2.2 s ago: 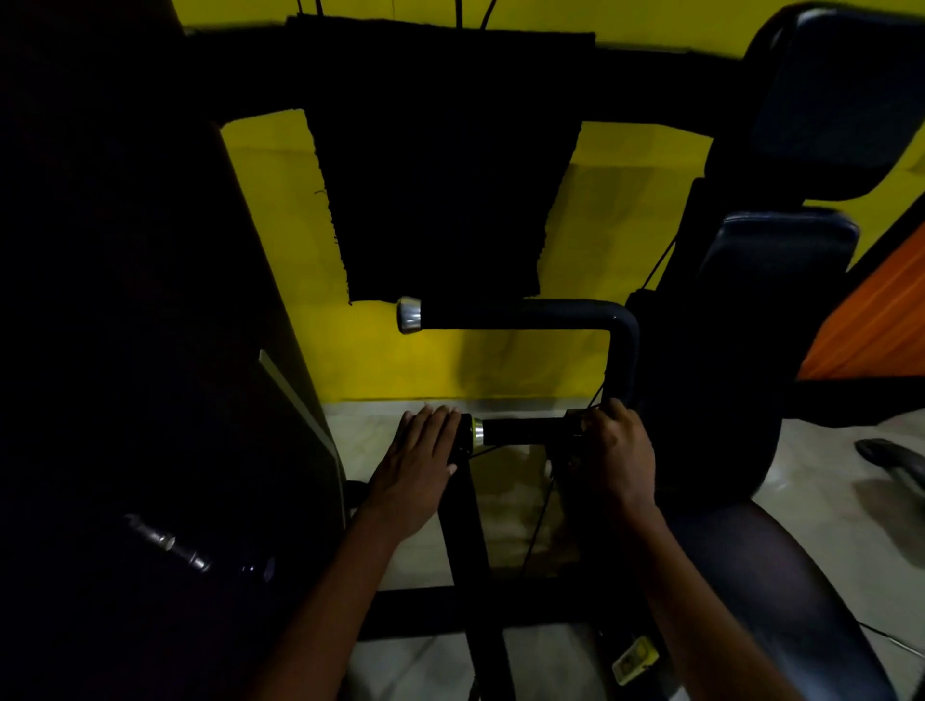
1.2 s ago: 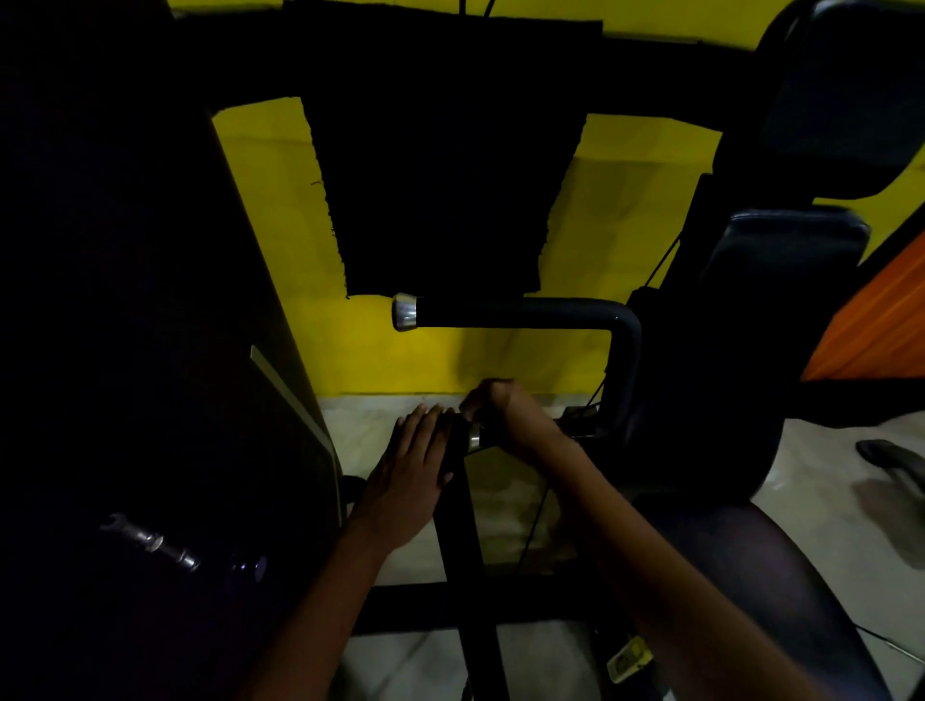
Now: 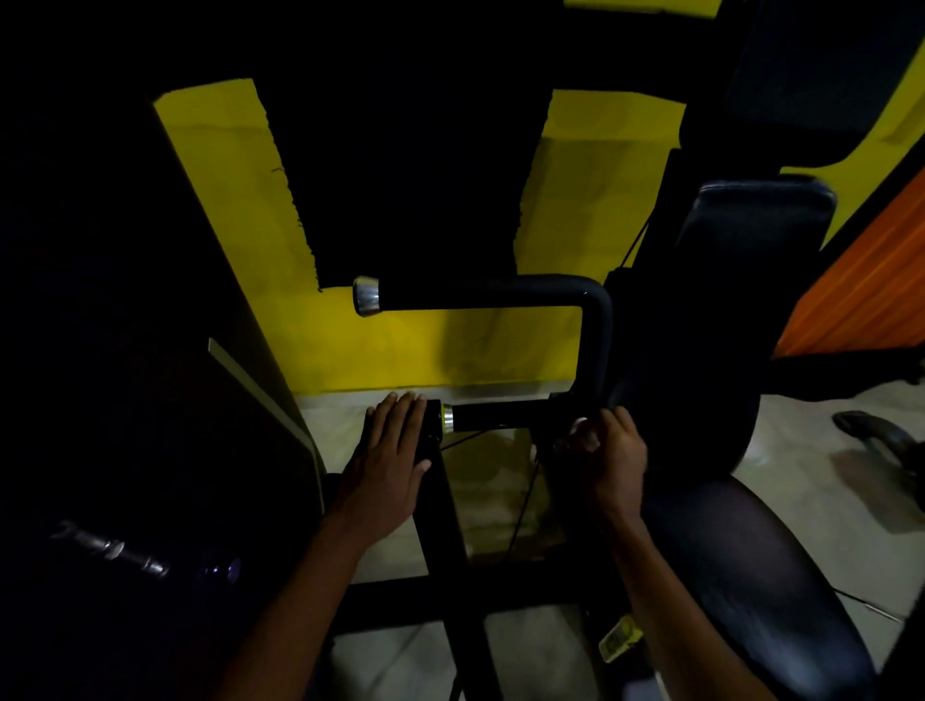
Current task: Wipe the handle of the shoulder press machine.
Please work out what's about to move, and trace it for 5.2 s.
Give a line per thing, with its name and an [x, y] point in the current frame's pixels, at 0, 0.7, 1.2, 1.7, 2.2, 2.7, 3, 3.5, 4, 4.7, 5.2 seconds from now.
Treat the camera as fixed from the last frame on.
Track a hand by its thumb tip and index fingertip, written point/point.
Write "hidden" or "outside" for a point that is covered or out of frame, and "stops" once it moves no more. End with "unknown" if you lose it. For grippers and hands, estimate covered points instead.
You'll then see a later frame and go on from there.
crumpled white tissue: [584, 431] [568, 427] [594, 317] [595, 336] [601, 388] [627, 354] [598, 302] [582, 399] [606, 375] [616, 349] [615, 342]
right hand: [576, 435]/[586, 438] [557, 425]/[563, 422] [587, 325]/[589, 302] [591, 355]/[594, 330] [591, 412]/[594, 388] [619, 355]/[618, 340] [593, 318]/[597, 300] [580, 399]/[583, 376] [598, 385]/[602, 369] [619, 350]/[617, 328] [617, 326]/[614, 311]

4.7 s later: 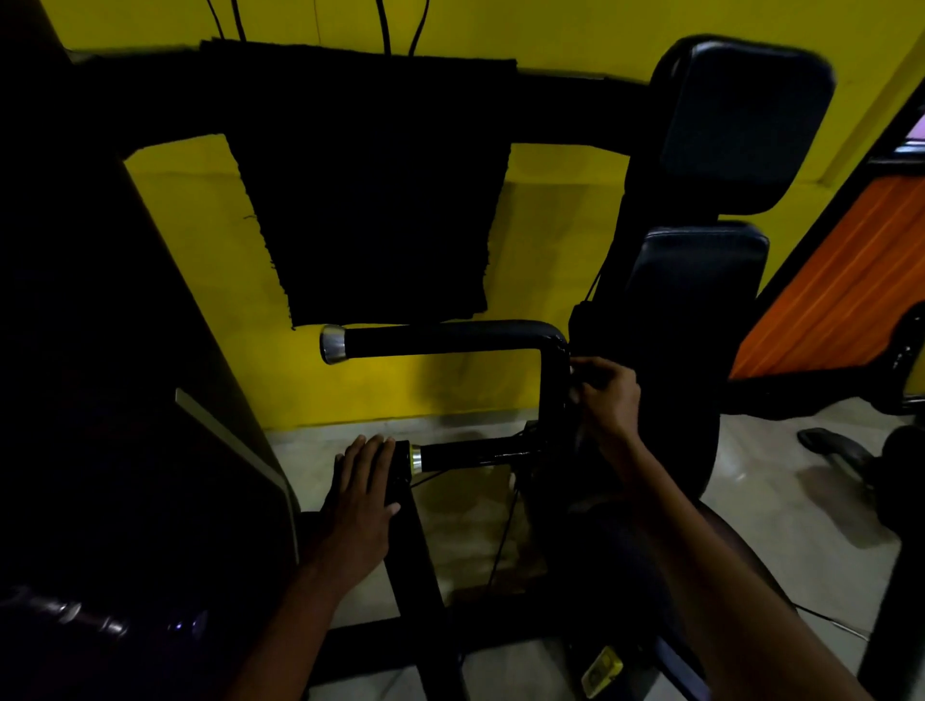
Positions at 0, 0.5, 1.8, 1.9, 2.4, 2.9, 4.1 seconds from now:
crumpled white tissue: [575, 387] [574, 380] [353, 348] [454, 328] [386, 343] [328, 344] hidden
left hand: [396, 513]/[390, 441] [396, 515]/[390, 441] [400, 502]/[384, 436] [397, 500]/[385, 438] [390, 504]/[383, 437] [386, 501]/[384, 439] [391, 531]/[366, 441]
right hand: [578, 388]/[575, 367] [575, 366]/[572, 351] [379, 347]/[374, 335] [455, 330]/[450, 313] [383, 355]/[384, 342] [338, 344]/[343, 341] [548, 300]/[549, 307]

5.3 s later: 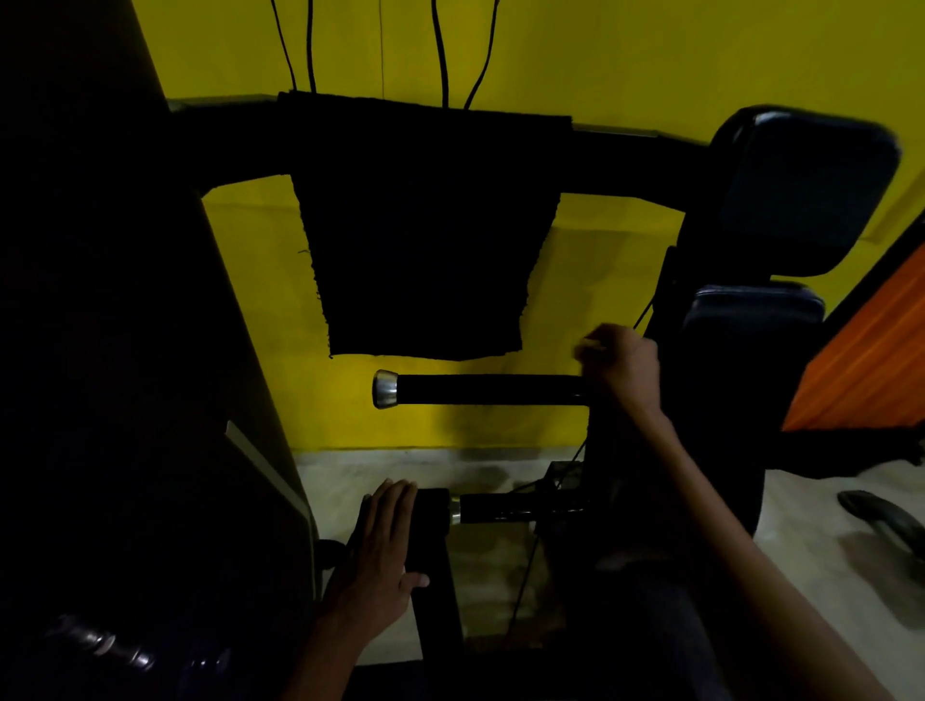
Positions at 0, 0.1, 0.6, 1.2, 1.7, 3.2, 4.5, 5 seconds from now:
crumpled white tissue: [590, 347] [607, 368] [592, 379] [535, 405] [413, 404] hidden hidden [440, 344]
left hand: [436, 595]/[415, 487] [435, 592]/[413, 486] [433, 598]/[413, 490] [437, 593]/[413, 488] [431, 553]/[392, 491] [434, 573]/[411, 480] unknown
right hand: [585, 352]/[585, 345] [608, 364]/[608, 370] [600, 359]/[601, 355] [522, 408]/[532, 408] [406, 420]/[408, 411] [596, 365]/[607, 362] unknown

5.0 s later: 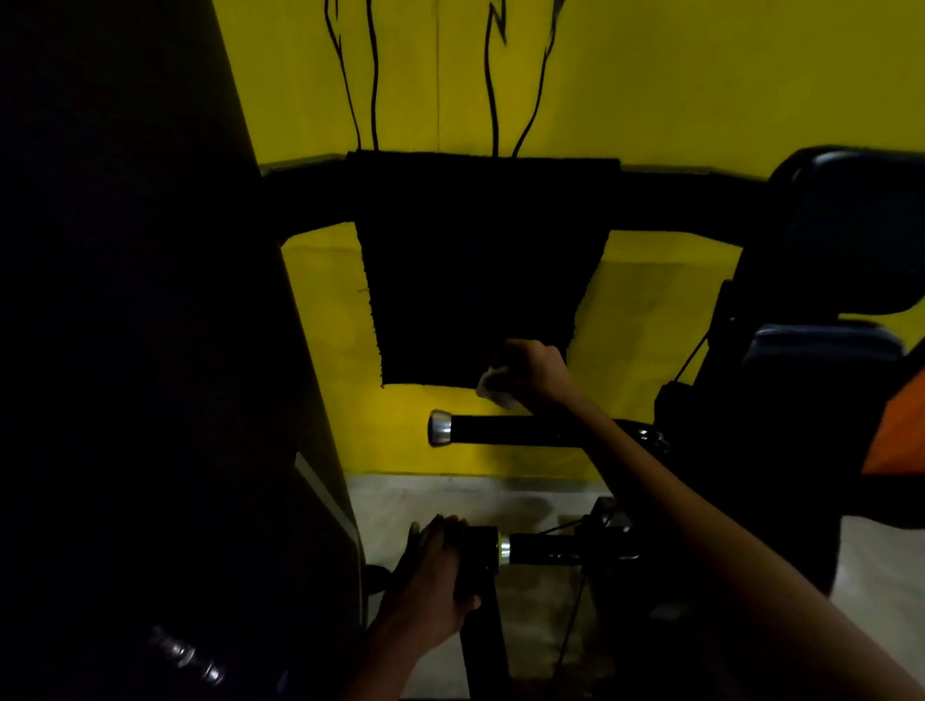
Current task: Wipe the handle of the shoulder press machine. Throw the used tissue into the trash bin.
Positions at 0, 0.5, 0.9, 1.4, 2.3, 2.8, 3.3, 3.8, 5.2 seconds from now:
crumpled white tissue: [491, 384] [670, 346] [906, 384] hidden hidden hidden hidden hidden hidden
left hand: [471, 571]/[457, 501] [540, 384]/[513, 345] [691, 373]/[664, 320] outside unknown
right hand: [490, 379]/[494, 370] [664, 344]/[677, 337] outside unknown

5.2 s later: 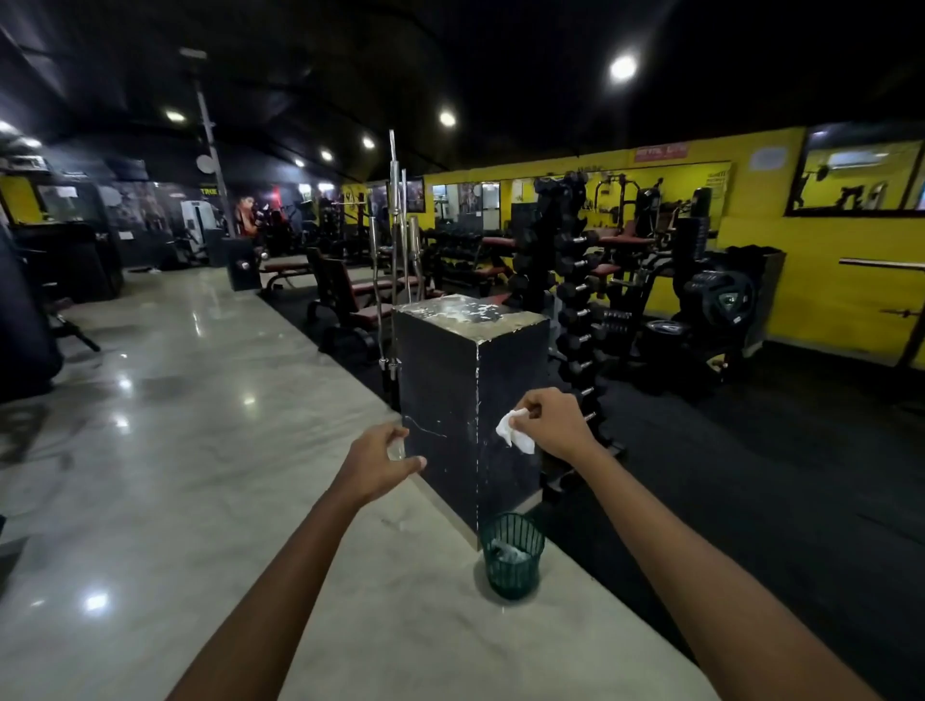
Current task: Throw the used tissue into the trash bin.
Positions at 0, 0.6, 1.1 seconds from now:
crumpled white tissue: [515, 431] [512, 376] [518, 403]
left hand: [424, 459]/[406, 431] [465, 386]/[455, 375] [494, 409]/[487, 401]
right hand: [516, 421]/[518, 425] [512, 371]/[510, 372] [520, 401]/[521, 401]

